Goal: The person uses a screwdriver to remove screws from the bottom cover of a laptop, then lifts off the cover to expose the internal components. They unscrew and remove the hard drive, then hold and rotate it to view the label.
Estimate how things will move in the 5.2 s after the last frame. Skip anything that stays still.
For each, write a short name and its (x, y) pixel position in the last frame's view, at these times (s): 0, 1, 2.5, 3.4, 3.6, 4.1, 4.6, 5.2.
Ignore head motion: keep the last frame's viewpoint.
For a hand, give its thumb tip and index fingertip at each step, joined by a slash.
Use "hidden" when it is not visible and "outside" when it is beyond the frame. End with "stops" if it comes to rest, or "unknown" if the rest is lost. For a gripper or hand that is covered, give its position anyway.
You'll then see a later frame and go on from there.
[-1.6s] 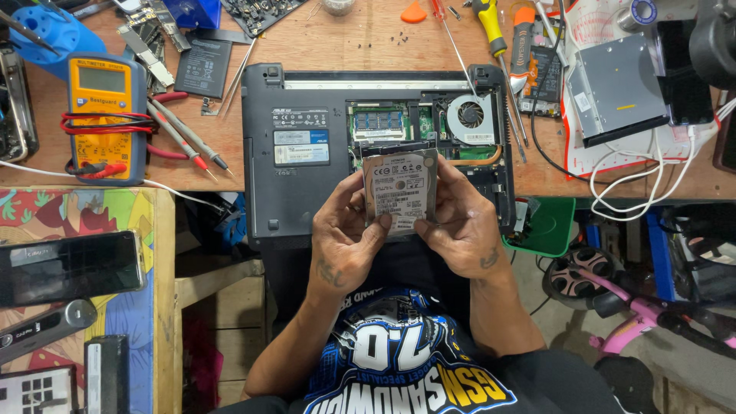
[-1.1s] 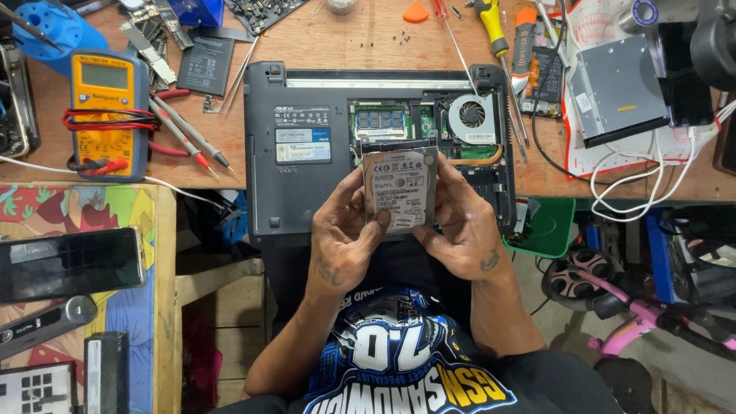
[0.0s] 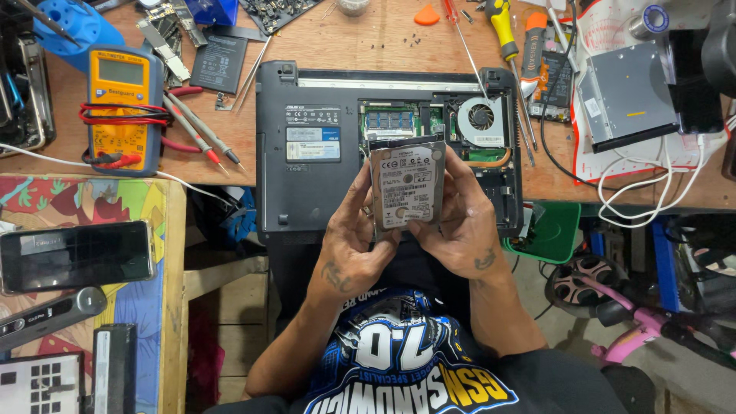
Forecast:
silver laptop hard drive: (407, 184) (401, 190) (397, 194) (385, 196) (384, 196) (373, 196) (351, 197) (339, 198)
left hand: (389, 243)/(368, 158) (381, 237)/(366, 165) (378, 239)/(365, 170) (373, 226)/(356, 174) (371, 226)/(354, 174) (362, 226)/(345, 175) (341, 227)/(322, 177) (330, 230)/(311, 180)
right hand: (412, 222)/(441, 144) (413, 190)/(428, 154) (410, 186)/(423, 166) (393, 186)/(408, 167) (391, 186)/(406, 167) (377, 186)/(392, 163) (354, 186)/(370, 164) (340, 189)/(356, 164)

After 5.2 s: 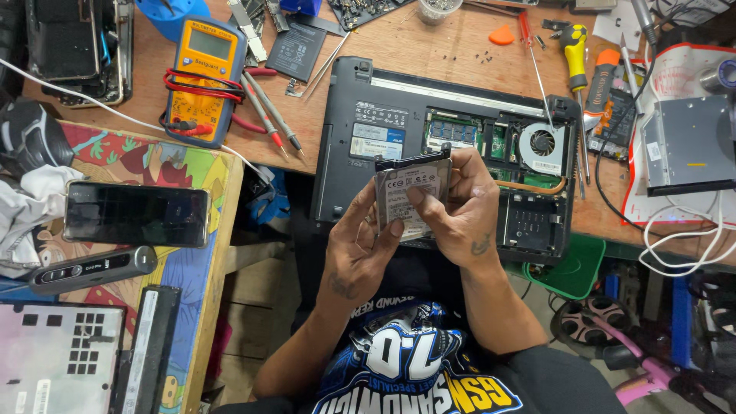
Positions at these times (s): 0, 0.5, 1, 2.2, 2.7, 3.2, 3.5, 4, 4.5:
silver laptop hard drive: (413, 197) (400, 195) (399, 191) (399, 191) (394, 192) stops
left hand: (399, 226)/(387, 174) (388, 226)/(373, 173) (389, 223)/(373, 168) (389, 221)/(375, 169) (385, 221)/(368, 167) stops
right hand: (416, 187)/(435, 166) (401, 187)/(419, 164) (401, 188)/(416, 155) (394, 198)/(414, 158) (400, 193)/(410, 159) (403, 191)/(409, 155) stops

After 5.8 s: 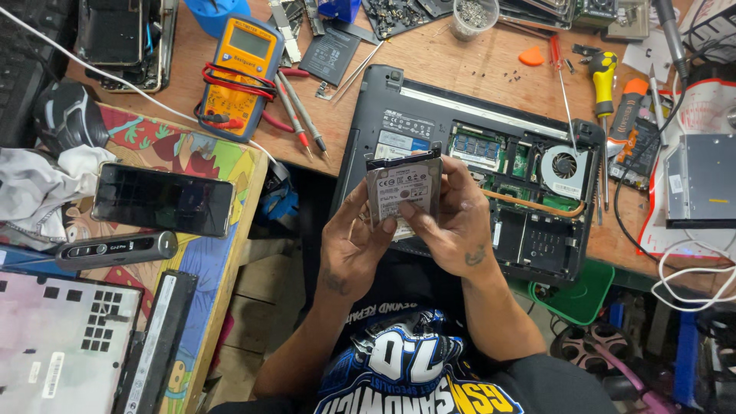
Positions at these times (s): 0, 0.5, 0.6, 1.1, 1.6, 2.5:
silver laptop hard drive: (404, 197) (390, 196) (386, 195) (370, 193) stops
left hand: (393, 225)/(378, 172) (378, 220)/(363, 170) (375, 218)/(360, 169) (357, 215)/(346, 169) (353, 219)/(338, 168) (360, 224)/(336, 166)
right hand: (404, 206)/(420, 162) (390, 204)/(402, 158) (387, 204)/(399, 158) (379, 214)/(384, 147) (375, 219)/(380, 140) (380, 215)/(385, 137)

